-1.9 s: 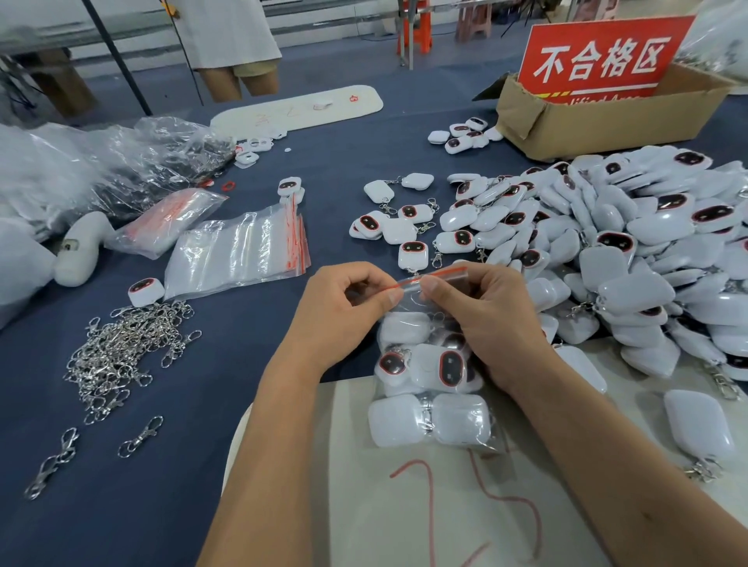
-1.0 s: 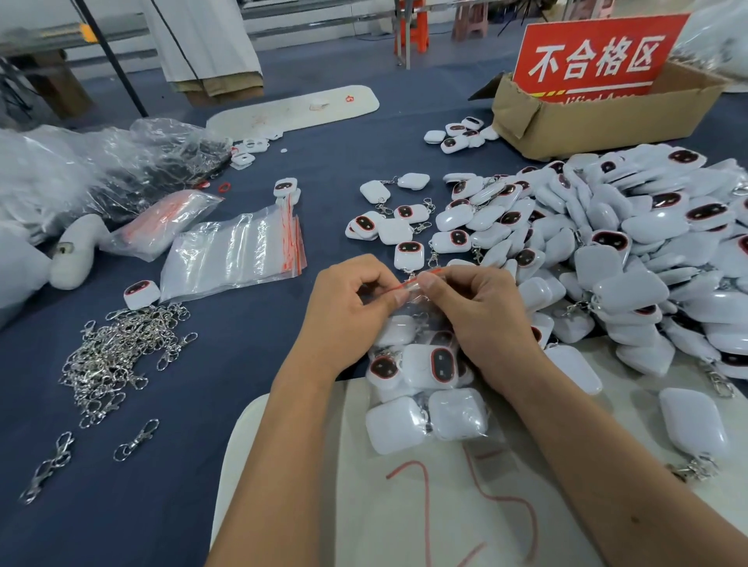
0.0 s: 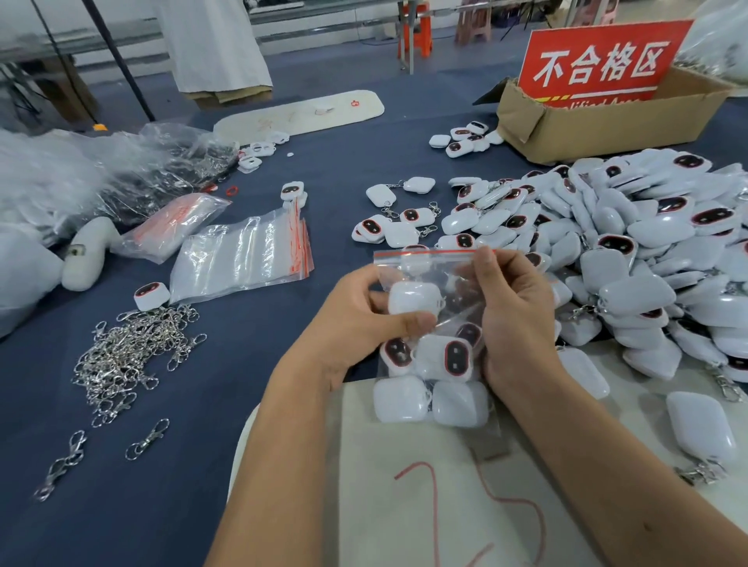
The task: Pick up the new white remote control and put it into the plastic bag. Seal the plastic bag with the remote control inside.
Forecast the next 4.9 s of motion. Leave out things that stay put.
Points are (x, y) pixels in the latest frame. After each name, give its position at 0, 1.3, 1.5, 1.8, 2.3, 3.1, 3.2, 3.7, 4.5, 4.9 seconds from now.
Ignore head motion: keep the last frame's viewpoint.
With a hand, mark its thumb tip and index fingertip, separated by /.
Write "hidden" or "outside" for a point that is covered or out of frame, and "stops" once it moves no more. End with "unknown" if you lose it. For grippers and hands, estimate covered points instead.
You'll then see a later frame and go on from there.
clear zip bag full of white remotes: (432, 339) (246, 358) (245, 370) stops
clear zip bag with red seal: hidden hidden hidden (271, 240) (309, 240) (399, 346) (409, 353) (411, 332) (362, 284) (364, 279)
left hand: (431, 327)/(410, 292) (264, 304)/(270, 270) (265, 306)/(257, 259) (277, 300)/(263, 262) (282, 234)/(287, 225) (469, 309)/(407, 317) (461, 326)/(411, 322) (411, 293)/(410, 293) (446, 299)/(417, 310) (420, 345)/(412, 316)
right hand: (480, 249)/(469, 263) (327, 266)/(325, 274) (300, 287)/(269, 251) (327, 281)/(309, 278) (325, 247)/(329, 237) (432, 307)/(437, 328) (418, 288)/(430, 329) (416, 313)/(415, 300) (436, 310)/(430, 296) (410, 305)/(427, 326)

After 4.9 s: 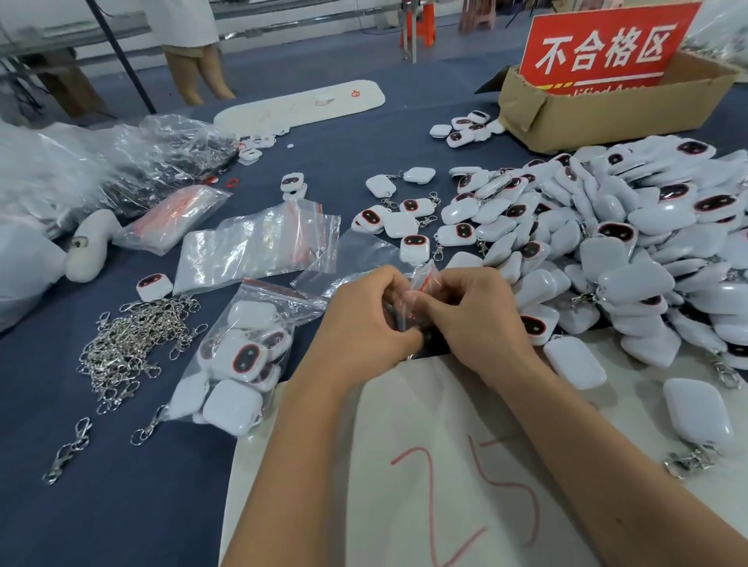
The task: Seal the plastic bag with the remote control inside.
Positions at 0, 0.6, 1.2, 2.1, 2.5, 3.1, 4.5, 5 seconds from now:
clear zip bag with red seal: (362, 269) (389, 269) (385, 282) (353, 263) (319, 288) (314, 295) (308, 301) (308, 301)
white remote keychain: (464, 261) (464, 261) (464, 261) (464, 261) (447, 275) (418, 287) stops
left hand: (418, 334)/(409, 305) (381, 295)/(383, 286) (371, 277)/(374, 261) (390, 298)/(398, 296) (368, 296)/(376, 292) (379, 245)/(385, 266) (406, 280)/(400, 265) (408, 277)/(399, 264)
right hand: (408, 294)/(425, 315) (423, 304)/(425, 272) (419, 309)/(414, 246) (431, 268)/(423, 272) (466, 297)/(448, 261) (441, 257)/(423, 277) (414, 289)/(419, 268) (428, 272)/(421, 264)

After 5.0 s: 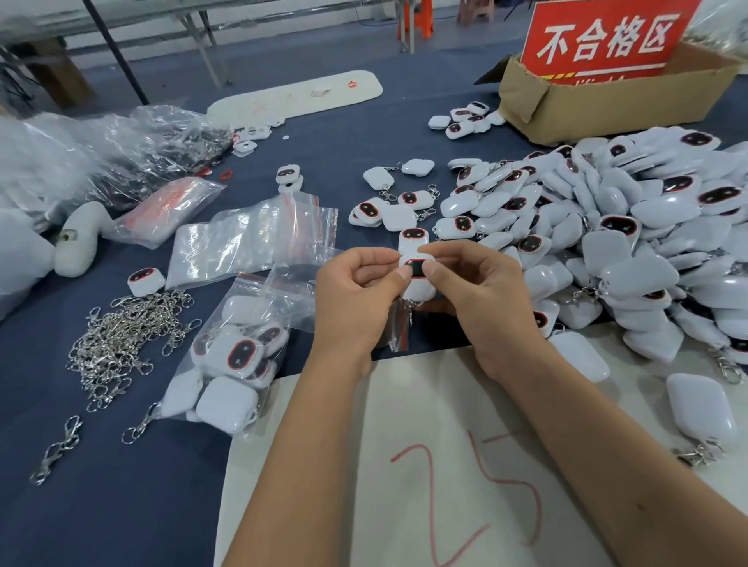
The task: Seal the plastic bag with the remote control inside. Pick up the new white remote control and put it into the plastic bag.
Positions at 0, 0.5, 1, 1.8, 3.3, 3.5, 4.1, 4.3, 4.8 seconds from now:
clear zip bag with red seal: (304, 295) (304, 295) (304, 295) (384, 288) (380, 280) (394, 281) (311, 289) (302, 288) (313, 299)
white remote keychain: (417, 277) (416, 272) (419, 269) (464, 235) hidden hidden hidden hidden hidden
white remote keychain: (413, 240) (413, 240) (413, 240) (413, 240) (413, 240) (413, 240) (423, 265) (422, 266) (429, 258)
left hand: (406, 271)/(397, 257) (407, 270)/(400, 256) (409, 267)/(400, 255) (384, 288)/(388, 299) (349, 245)/(355, 242) (375, 252)/(379, 261) (374, 270)/(380, 271) (371, 262)/(376, 270) (406, 254)/(407, 268)
right hand: (427, 266)/(419, 258) (424, 268)/(415, 250) (423, 276)/(416, 246) (457, 239)/(473, 234) (423, 298)/(392, 276) (464, 258)/(440, 246) (419, 280)/(427, 255) (427, 284)/(422, 246) (427, 277)/(431, 240)

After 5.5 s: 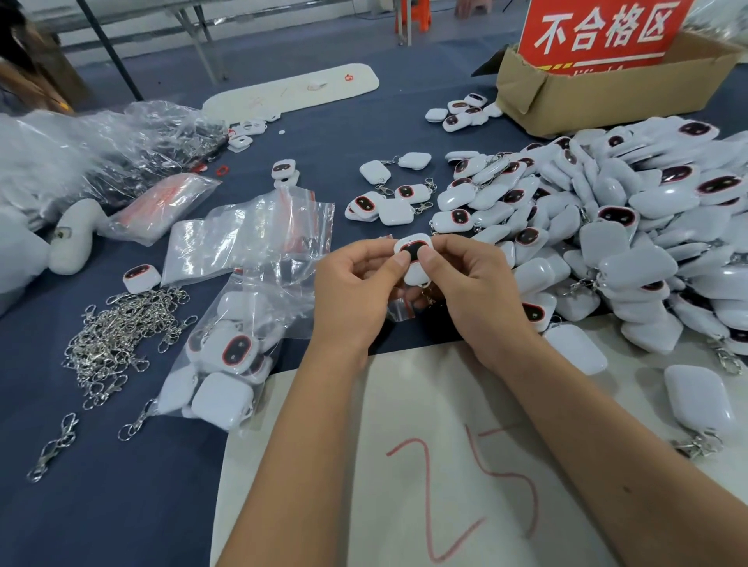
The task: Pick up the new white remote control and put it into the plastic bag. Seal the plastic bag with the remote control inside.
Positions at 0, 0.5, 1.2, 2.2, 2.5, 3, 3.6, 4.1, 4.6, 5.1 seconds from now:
clear zip bag with red seal: (306, 298) (308, 298) (309, 298) (307, 298) (307, 298) (308, 297) (302, 297) (310, 289) (311, 288) (356, 256)
white remote keychain: (415, 258) (414, 263) (416, 259) (417, 261) (414, 258) (415, 255) (406, 262) (416, 265) (418, 262) (425, 247)
left hand: (400, 258)/(401, 248) (399, 261)/(403, 256) (400, 256)/(403, 253) (400, 255)/(410, 247) (393, 254)/(402, 249) (401, 254)/(404, 249) (405, 260)/(404, 253) (408, 262)/(421, 252) (403, 255)/(419, 245) (377, 265)/(366, 269)
right hand: (424, 248)/(406, 256) (421, 249)/(406, 262) (424, 245)/(408, 262) (427, 245)/(408, 261) (431, 245)/(404, 260) (416, 267)/(406, 257) (413, 272)/(399, 263) (421, 243)/(410, 264) (424, 241)/(413, 260) (425, 256)/(425, 233)

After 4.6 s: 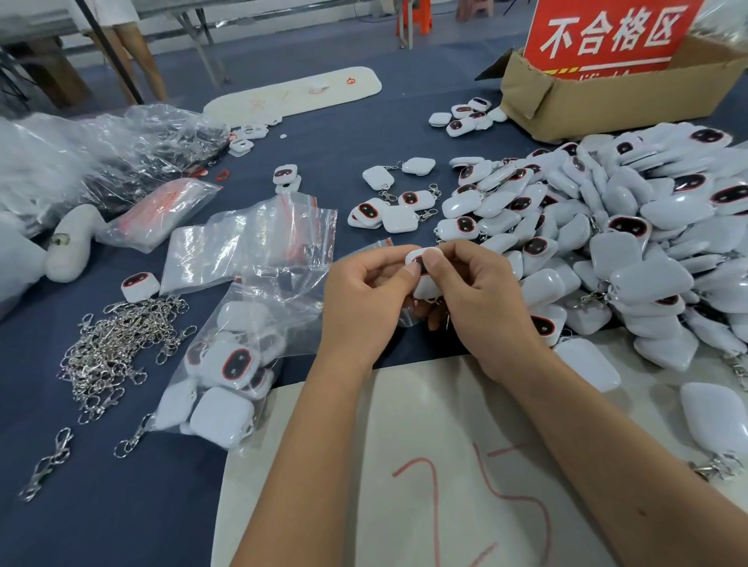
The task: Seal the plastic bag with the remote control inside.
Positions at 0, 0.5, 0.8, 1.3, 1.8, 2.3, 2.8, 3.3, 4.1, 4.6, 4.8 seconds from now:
clear zip bag with red seal: (313, 299) (359, 266) (364, 271) (310, 292) (306, 289) (323, 286) (316, 278) stops
white remote keychain: (423, 272) (431, 257) (411, 263) hidden hidden hidden (311, 276) stops
white remote keychain: (458, 228) (458, 228) (458, 228) (458, 228) (458, 228) (449, 235) (445, 272) (441, 310) (445, 279) (431, 265) (424, 269)
left hand: (408, 265)/(424, 255) (381, 275)/(370, 279) (392, 265)/(395, 283) (403, 256)/(410, 260) (398, 246)/(405, 254) (410, 264)/(414, 262) (381, 271)/(388, 271) (396, 261)/(404, 276) (424, 262)/(419, 257) (421, 266)/(418, 271) (415, 269)/(417, 265)
right hand: (429, 251)/(418, 270) (430, 266)/(431, 242) (431, 259)/(426, 255) (409, 281)/(409, 285) (410, 284)/(410, 275) (450, 251)/(442, 234) (426, 273)/(431, 252) (398, 305)/(436, 294) (419, 282)/(439, 240) (439, 264)/(433, 237) (434, 270)/(426, 243)

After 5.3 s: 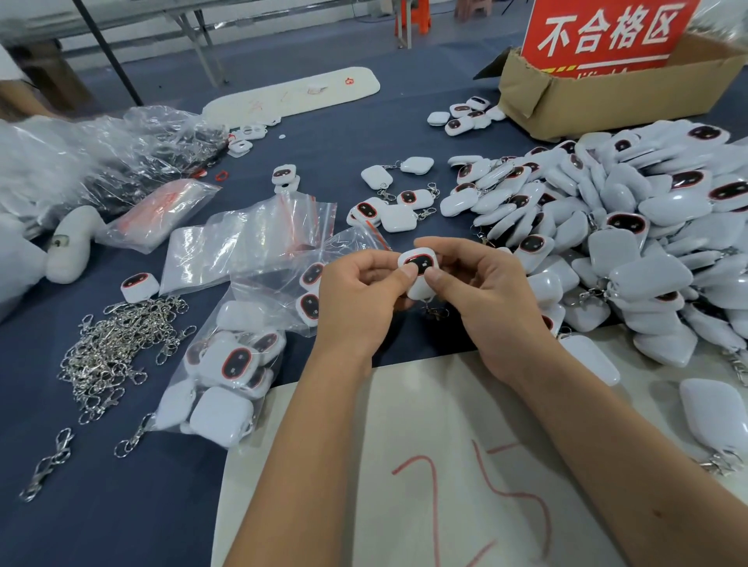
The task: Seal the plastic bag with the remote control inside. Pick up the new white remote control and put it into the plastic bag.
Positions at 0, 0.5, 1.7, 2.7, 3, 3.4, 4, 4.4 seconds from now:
clear zip bag with red seal: (311, 278) (311, 278) (311, 278) (326, 281) (318, 281) (317, 279) (330, 278) (339, 277)
white remote keychain: (309, 307) (309, 307) (309, 307) hidden hidden hidden (327, 308) (324, 305)
white remote keychain: (313, 277) (313, 277) (313, 277) hidden hidden hidden hidden (337, 267)
white remote keychain: (418, 271) (429, 276) (417, 241) (430, 261) (424, 267) hidden hidden hidden
left hand: (410, 266)/(410, 264) (423, 273)/(423, 268) (403, 245)/(403, 234) (412, 279)/(406, 259) (404, 260)/(401, 254) (395, 258)/(399, 253) (415, 261)/(412, 261) (408, 277)/(414, 278)
right hand: (429, 273)/(418, 247) (432, 267)/(428, 256) (426, 263)/(419, 261) (453, 255)/(446, 255) (432, 257)/(442, 261) (427, 277)/(405, 249) (473, 257)/(468, 252) (472, 299)/(442, 257)

